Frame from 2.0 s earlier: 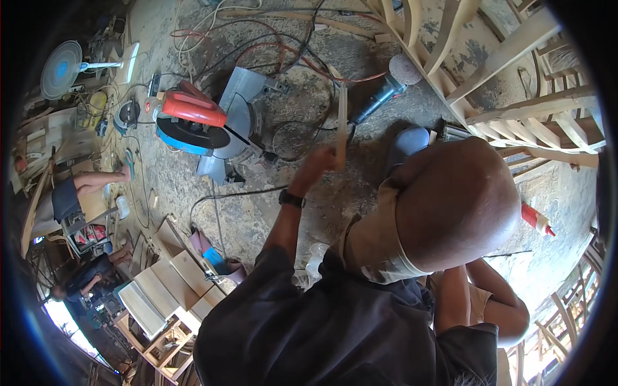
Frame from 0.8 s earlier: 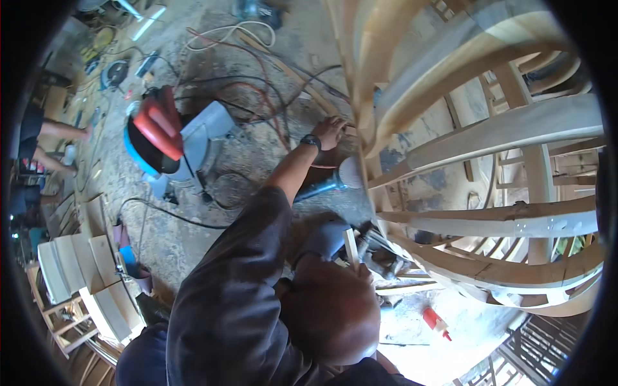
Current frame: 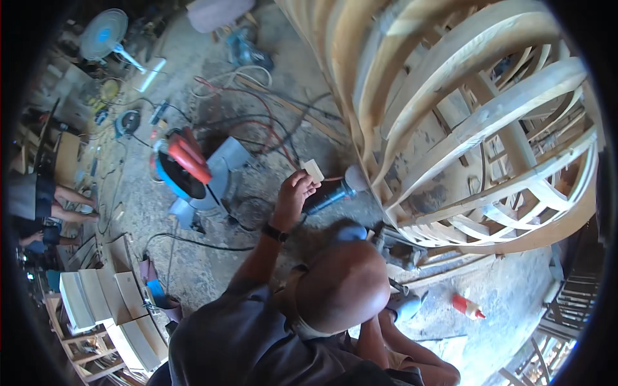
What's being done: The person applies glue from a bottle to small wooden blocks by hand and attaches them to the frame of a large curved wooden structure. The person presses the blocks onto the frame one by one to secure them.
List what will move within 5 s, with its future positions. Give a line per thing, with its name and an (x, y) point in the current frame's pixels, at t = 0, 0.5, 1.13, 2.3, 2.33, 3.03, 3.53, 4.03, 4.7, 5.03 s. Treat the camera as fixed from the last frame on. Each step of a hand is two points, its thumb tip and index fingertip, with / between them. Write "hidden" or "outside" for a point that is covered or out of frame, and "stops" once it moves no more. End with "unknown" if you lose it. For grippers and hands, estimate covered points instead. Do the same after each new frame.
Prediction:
short flat wooden strip: (398, 287) (373, 275) stops
small wooden block: (313, 172) (431, 283) (466, 277) (469, 247) (468, 247) (461, 243) hidden hidden (470, 245) (471, 244)
left hand: (308, 177)/(313, 176) (417, 273)/(424, 255) (470, 177)/(492, 134) (468, 166)/(469, 119) (468, 164)/(469, 119) (474, 193)/(485, 161) (467, 254)/(475, 230) (461, 238)/(457, 229) (464, 233)/(464, 226) (464, 232)/(462, 226)
right hand: (362, 280)/(364, 272) (431, 279)/(439, 256) (456, 270)/(459, 269) (460, 233)/(463, 238) (460, 233)/(463, 238) (460, 235)/(457, 230) (460, 232)/(457, 229) (459, 231)/(456, 228) (444, 263)/(441, 257) (445, 267)/(442, 261)

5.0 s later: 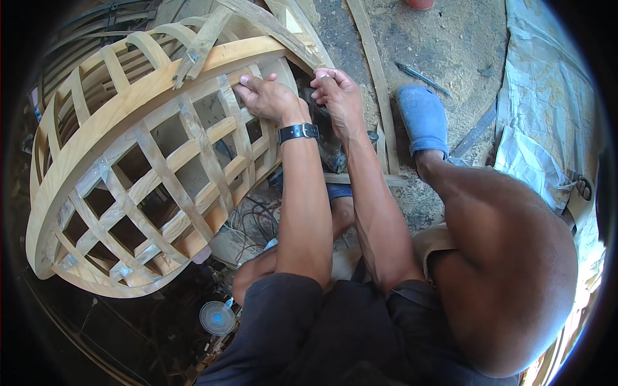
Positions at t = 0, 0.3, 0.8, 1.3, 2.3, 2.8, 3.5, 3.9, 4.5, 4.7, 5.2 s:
small wooden block: (240, 76) (239, 75) (240, 75) (241, 72) (241, 74) (241, 74) (240, 74) (241, 74) (244, 72) (248, 70) (288, 167)
left hand: (241, 80)/(244, 72) (239, 78)/(247, 70) (241, 78)/(246, 69) (243, 77)/(245, 68) (241, 77)/(242, 69) (242, 78)/(241, 70) (241, 77)/(248, 72) (244, 77)/(248, 72) (251, 69)/(239, 66) (252, 68)/(261, 68) (289, 170)/(292, 161)
right hand: (320, 72)/(316, 73) (326, 71)/(322, 73) (326, 70)/(322, 73) (316, 76)/(311, 78) (306, 78)/(301, 80) unknown

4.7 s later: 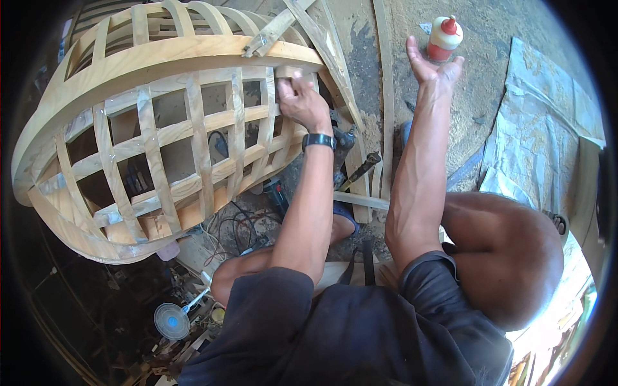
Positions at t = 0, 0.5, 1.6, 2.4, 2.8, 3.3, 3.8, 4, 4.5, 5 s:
small wooden block: (288, 72) (298, 168) (263, 170) (252, 179) (250, 174) (288, 85) (288, 88) (294, 80) (287, 74) (286, 72)
red and white glue bottle: (444, 40) (444, 40) (442, 24) (427, 38) (409, 57) (424, 52) stops
left hand: (293, 71)/(298, 75) (300, 170)/(302, 164) (257, 187)/(264, 161) (249, 194)/(257, 175) (273, 158)/(260, 153) (289, 91)/(284, 86) (284, 94)/(288, 85) (293, 86)/(296, 78) (295, 74)/(295, 71) (287, 72)/(296, 76)
right hand: (458, 57)/(431, 46) (293, 96)/(281, 82) (462, 42)/(443, 20) (442, 38)/(432, 28) (432, 60)/(416, 55) (313, 90)/(303, 76) (305, 90)/(304, 82) (304, 88)/(304, 77) (306, 80)/(309, 71) (338, 85)/(336, 85)

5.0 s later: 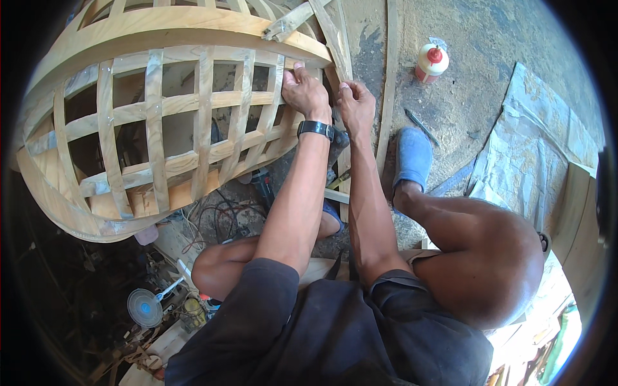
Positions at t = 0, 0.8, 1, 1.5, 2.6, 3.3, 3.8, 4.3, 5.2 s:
small wooden block: (295, 64) (291, 66) (291, 67) (305, 72) (287, 67) (287, 66) (286, 66) (288, 67) (326, 73)
red and white glue bottle: (431, 64) (430, 60) (428, 56) (450, 44) (457, 78) (461, 86) (459, 87) (468, 97) (472, 90)
left hand: (296, 64)/(303, 70) (297, 61)/(304, 75) (299, 66)/(306, 79) (306, 73)/(313, 74) (286, 69)/(293, 68) (287, 69)/(287, 64) (284, 69)/(290, 66) (282, 68)/(287, 66) (322, 73)/(331, 76)
right hand: (343, 84)/(341, 84) (455, 75)/(432, 57) (449, 54)/(438, 44) (457, 38)/(451, 20) (455, 87)/(455, 72) (464, 93)/(460, 80) (464, 96)/(459, 83) (484, 99)/(481, 93) (478, 94)/(480, 78)

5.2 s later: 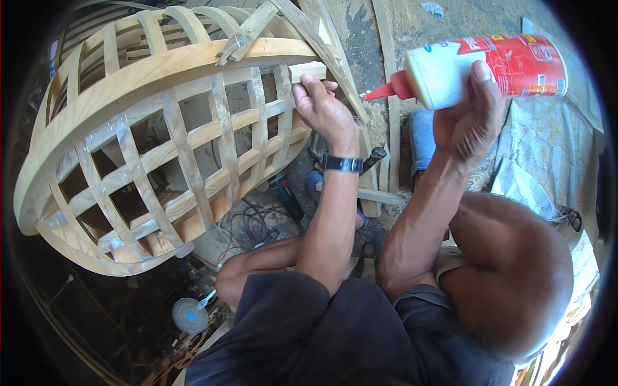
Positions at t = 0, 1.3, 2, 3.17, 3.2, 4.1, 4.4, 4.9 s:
small wooden block: (308, 71) (241, 255) (275, 239) (274, 250) (272, 248) (269, 257) (272, 260) (268, 265)
red and white glue bottle: (478, 70) outside outside outside outside outside outside outside
left hand: (303, 74)/(314, 73) (234, 263)/(235, 241) (266, 244)/(271, 232) (258, 251)/(268, 239) (258, 250)/(267, 239) (254, 264)/(261, 237) (255, 266)/(262, 240) (253, 268)/(258, 248)
right hand: (487, 69)/(487, 46) outside/(113, 379) outside/(106, 376) outside outside outside unknown

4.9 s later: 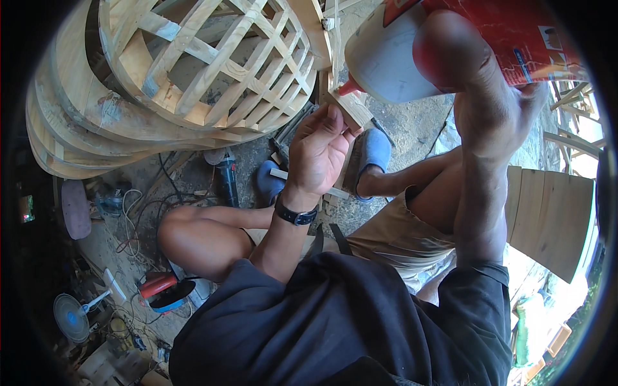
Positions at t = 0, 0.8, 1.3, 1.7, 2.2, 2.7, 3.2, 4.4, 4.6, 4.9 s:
small wooden block: (351, 108) (337, 101) (317, 104) (328, 99) (329, 102) (354, 115) (341, 120) (328, 112) (335, 111) (339, 115)
red and white glue bottle: (451, 42) (485, 39) (401, 101) (405, 105) (461, 87) (481, 32) (459, 64) (478, 50) (487, 49) (481, 45)
left hand: (329, 113)/(347, 95) (316, 108)/(331, 85) (300, 109)/(310, 93) (316, 100)/(324, 88) (314, 105)/(324, 90) (338, 123)/(354, 99) (325, 134)/(339, 101) (322, 117)/(337, 111) (321, 117)/(341, 108) (324, 121)/(347, 107)
right hand: (464, 16)/outside (529, 7)/outside (390, 104)/(398, 95) (392, 113)/(400, 103) (457, 84)/(458, 81) (506, 28)/(475, 16) (487, 61)/(447, 47) (488, 47)/(497, 9) (500, 53)/(509, 7) (504, 43)/(503, 5)

